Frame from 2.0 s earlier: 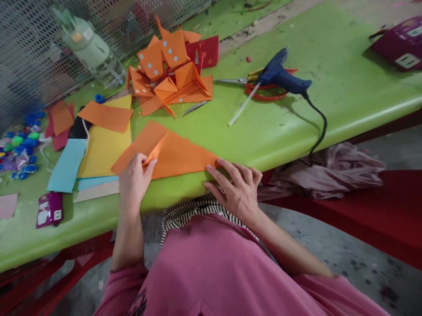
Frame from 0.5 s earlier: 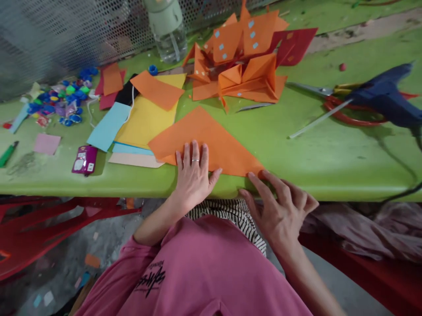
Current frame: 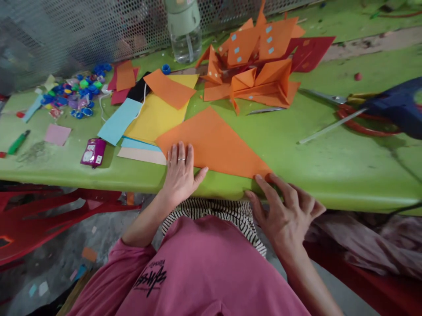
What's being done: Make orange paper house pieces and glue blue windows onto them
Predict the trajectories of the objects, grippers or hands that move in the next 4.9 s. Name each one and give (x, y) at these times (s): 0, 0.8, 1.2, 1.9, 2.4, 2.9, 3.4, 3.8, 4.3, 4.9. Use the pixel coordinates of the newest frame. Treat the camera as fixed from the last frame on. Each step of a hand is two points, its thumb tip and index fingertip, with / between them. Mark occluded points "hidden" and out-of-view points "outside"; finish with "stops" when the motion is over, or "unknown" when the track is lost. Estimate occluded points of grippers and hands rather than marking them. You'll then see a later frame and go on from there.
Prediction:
large folded orange paper sheet: (212, 144) (209, 144) (207, 144) (205, 144) (209, 147) (203, 140) (197, 141) (198, 143) (195, 141) (180, 144)
stack of yellow, blue and tan paper sheets: (156, 118) (156, 118) (156, 118) (156, 118) (156, 118) (156, 118) (156, 118) (147, 120) (141, 121) (114, 128)
left hand: (204, 168)/(188, 145) (224, 201)/(224, 169) (221, 199)/(221, 171) (221, 201)/(225, 168) (225, 204)/(224, 173) (218, 201)/(206, 158) (189, 180)/(176, 153) (169, 163)/(168, 156) (151, 156)/(157, 161) (167, 147)/(182, 150)
right hand: (248, 189)/(258, 172) (226, 194)/(238, 169) (206, 200)/(214, 172) (262, 204)/(291, 180) (250, 196)/(263, 175) (239, 188)/(243, 169) (239, 188)/(240, 169) (242, 184)/(233, 173) (239, 180)/(227, 171) (221, 187)/(204, 184)

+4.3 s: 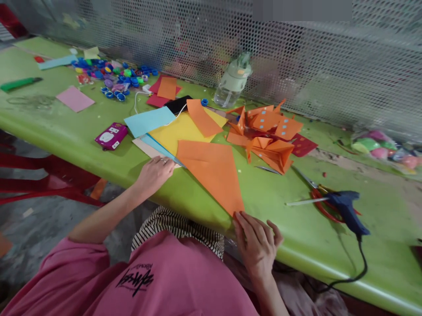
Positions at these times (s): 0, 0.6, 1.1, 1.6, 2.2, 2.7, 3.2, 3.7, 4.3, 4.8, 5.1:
large folded orange paper sheet: (213, 169) (206, 168) (218, 185) (239, 173) (220, 168) (207, 158) (236, 154) (242, 201) (231, 187) (231, 183) (231, 181)
left hand: (169, 164)/(170, 169) (195, 166)/(200, 172) (202, 172)/(204, 175) (205, 147)/(206, 154) (195, 135)/(199, 139) (190, 132)/(196, 140) (198, 127)/(202, 129) (187, 172)/(196, 177) (190, 192)/(186, 192) (197, 179)/(184, 183) (196, 176)/(184, 181)
right hand: (238, 218)/(236, 207) (226, 218)/(221, 212) (251, 197)/(247, 177) (267, 179)/(290, 159) (252, 176)/(243, 163) (263, 163)/(222, 152) (260, 172)/(253, 156) (274, 219)/(260, 203) (248, 215)/(243, 212) (247, 199)/(257, 216) (246, 196)/(254, 211)

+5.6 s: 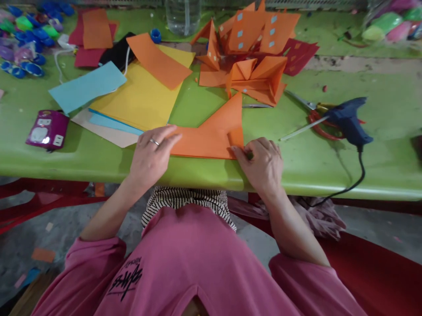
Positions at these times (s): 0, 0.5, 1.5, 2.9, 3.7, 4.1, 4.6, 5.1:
large folded orange paper sheet: (210, 135) (214, 134) (215, 135) (216, 133) (216, 136) (215, 136) (198, 155) (199, 158)
left hand: (173, 145)/(182, 140) (208, 179)/(212, 153) (209, 183)/(216, 155) (187, 191)/(172, 147) (204, 190)/(203, 151) (188, 190)/(182, 151) (197, 190)/(200, 164) (193, 184)/(200, 167)
right hand: (232, 147)/(244, 157) (235, 144)/(242, 153) (226, 175)/(230, 156) (210, 173)/(215, 151) (216, 181)/(227, 154) (227, 177)/(238, 153) (212, 191)/(216, 167) (203, 154)/(196, 125)

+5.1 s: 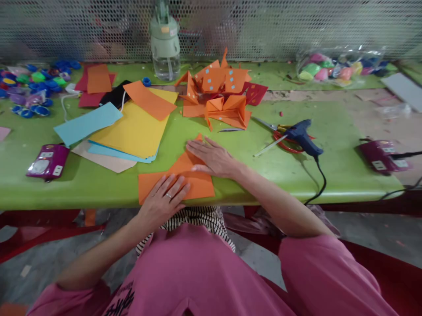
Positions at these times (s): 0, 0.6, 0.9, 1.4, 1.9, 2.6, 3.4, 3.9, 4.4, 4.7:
large folded orange paper sheet: (187, 176) (188, 165) (199, 165) (221, 150) (152, 172) (179, 167) (188, 144) stops
thin metal blade: (230, 130) hidden hidden hidden hidden (230, 131) (234, 170) (237, 180) (238, 179) (240, 177)
left hand: (183, 202)/(188, 184) (174, 185)/(181, 174) (174, 162)/(159, 180) (139, 152)/(146, 162) (155, 159)/(169, 153) (161, 163)/(167, 155) (211, 156)/(193, 140) (213, 184)/(207, 151) (212, 174)/(208, 151) (211, 167)/(211, 154)
right hand: (189, 173)/(182, 148) (218, 141)/(199, 127) (197, 150)/(195, 140) (243, 101)/(244, 110) (216, 171)/(205, 164) (236, 132)/(234, 133) (241, 176)/(239, 176) (246, 186)/(243, 184) (249, 185)/(245, 184) (248, 183)/(244, 182)

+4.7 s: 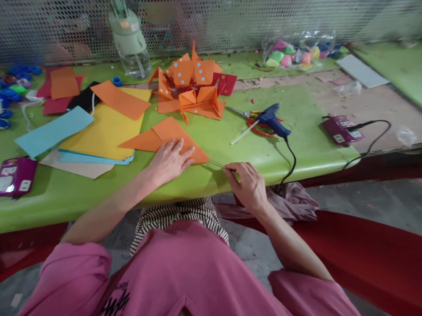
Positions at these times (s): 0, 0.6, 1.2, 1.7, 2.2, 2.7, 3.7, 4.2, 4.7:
large folded orange paper sheet: (169, 139) (169, 139) (169, 148) (168, 147) (169, 147) (171, 148) (172, 148) stops
thin metal blade: (217, 164) (219, 164) (210, 166) (203, 163) (207, 158) (197, 154) (198, 149) (195, 145) (187, 143)
left hand: (191, 159)/(192, 147) (192, 155)/(193, 146) (195, 189)/(195, 162) (191, 201)/(198, 168) (193, 203)/(197, 167) (181, 164)/(174, 142) (181, 164)/(174, 142) (182, 164)/(170, 141) (181, 166)/(173, 131)
right hand: (226, 169)/(223, 169) (226, 167)/(223, 167) (216, 168)/(216, 168) (217, 166)/(214, 168) (217, 160)/(216, 163) (210, 156)/(211, 160) (207, 150)/(209, 152) (203, 146)/(205, 148) (199, 145)/(203, 147)

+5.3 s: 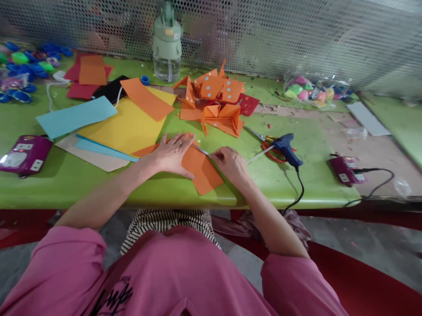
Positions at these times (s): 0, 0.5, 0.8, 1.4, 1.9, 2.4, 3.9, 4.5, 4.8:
large folded orange paper sheet: (189, 160) (190, 159) (189, 159) (190, 158) (189, 157) (189, 157) (188, 156) (179, 156) (183, 152)
thin metal blade: (202, 150) (200, 146) (193, 142) (197, 140) (192, 136) (196, 137) (205, 133) stops
orange paper strip: hidden hidden hidden hidden hidden hidden (170, 68) (136, 92) (136, 92)
left hand: (192, 177)/(194, 135) (193, 175)/(188, 137) (193, 175)/(182, 144) (193, 174)/(183, 144) (194, 173)/(184, 144) (194, 174)/(183, 143) (180, 144)/(175, 135) (177, 142)/(176, 137) (183, 167)/(181, 164)
right hand: (212, 154)/(214, 158) (209, 151)/(212, 154) (204, 147)/(206, 150) (204, 142)/(206, 146) (202, 140)/(205, 143) (205, 140)/(208, 144) (188, 76)/(188, 73) (196, 163)/(195, 153) (199, 167)/(196, 163)

